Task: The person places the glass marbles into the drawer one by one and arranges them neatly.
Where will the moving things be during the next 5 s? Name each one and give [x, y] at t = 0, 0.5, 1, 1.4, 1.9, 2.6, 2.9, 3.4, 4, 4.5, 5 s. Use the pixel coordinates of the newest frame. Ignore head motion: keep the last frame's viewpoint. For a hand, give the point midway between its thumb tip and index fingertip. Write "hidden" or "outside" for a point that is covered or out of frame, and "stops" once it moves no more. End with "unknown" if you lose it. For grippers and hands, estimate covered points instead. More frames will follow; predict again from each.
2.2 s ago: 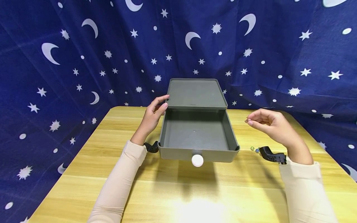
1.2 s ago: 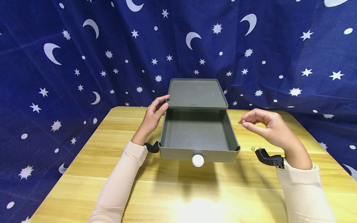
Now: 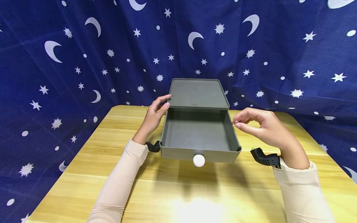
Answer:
reddish-brown glass marble: [234, 123] [227, 122] [222, 122] [217, 121] [214, 122] [202, 148] hidden hidden hidden hidden hidden
right hand: [241, 125] [233, 126] [226, 125] [221, 124] [218, 125] [220, 124] [228, 121] [240, 120] [249, 123] [254, 122] [260, 125]

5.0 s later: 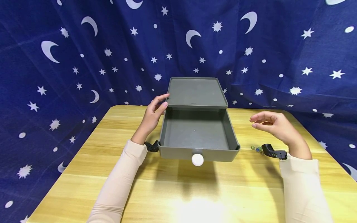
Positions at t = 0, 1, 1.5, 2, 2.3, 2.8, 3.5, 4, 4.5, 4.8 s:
yellow-green glass marble: [253, 147] [253, 147] [253, 147] [253, 147] [252, 147] [252, 147] [251, 146] [253, 139] [253, 132] [253, 130]
right hand: [259, 123] [258, 138] [259, 145] [258, 148] [258, 148] [260, 149] [258, 148] [259, 141] [258, 134] [259, 132]

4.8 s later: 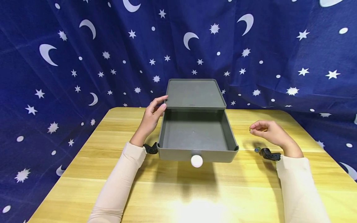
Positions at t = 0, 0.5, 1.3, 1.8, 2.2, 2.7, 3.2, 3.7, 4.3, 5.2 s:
yellow-green glass marble: [251, 130] [251, 126] [249, 122] [247, 121] [246, 120] [243, 122] [239, 124] [234, 125] [225, 124] [216, 125]
right hand: [257, 132] [257, 128] [257, 123] [254, 122] [252, 122] [249, 123] [244, 125] [239, 127] [230, 126] [221, 128]

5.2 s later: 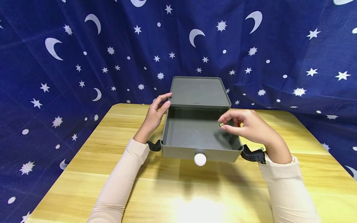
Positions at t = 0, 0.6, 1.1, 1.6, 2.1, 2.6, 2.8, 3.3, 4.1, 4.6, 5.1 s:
right hand: [226, 128] [227, 127] [238, 123] [252, 119] [258, 121] [260, 125] [262, 126] [268, 131] [270, 140] [270, 144] [270, 147]

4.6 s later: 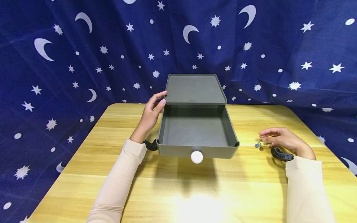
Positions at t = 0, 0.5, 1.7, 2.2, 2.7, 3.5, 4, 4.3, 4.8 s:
green glass marble: [259, 144] [259, 144] [259, 144] [259, 144] [260, 142] [263, 134] [264, 128] [263, 125] [262, 122]
right hand: [267, 139] [266, 143] [263, 145] [264, 144] [267, 141] [267, 136] [270, 130] [271, 127] [269, 124]

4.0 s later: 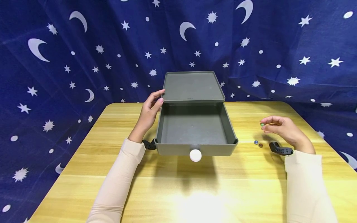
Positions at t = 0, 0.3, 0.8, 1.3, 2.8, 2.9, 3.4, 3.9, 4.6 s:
green glass marble: [262, 125] [262, 122] [260, 119] [259, 117] [242, 116] [240, 116] [234, 118] [226, 117] [218, 118]
right hand: [268, 127] [269, 124] [267, 121] [265, 118] [248, 118] [246, 118] [240, 120] [232, 120] [222, 120]

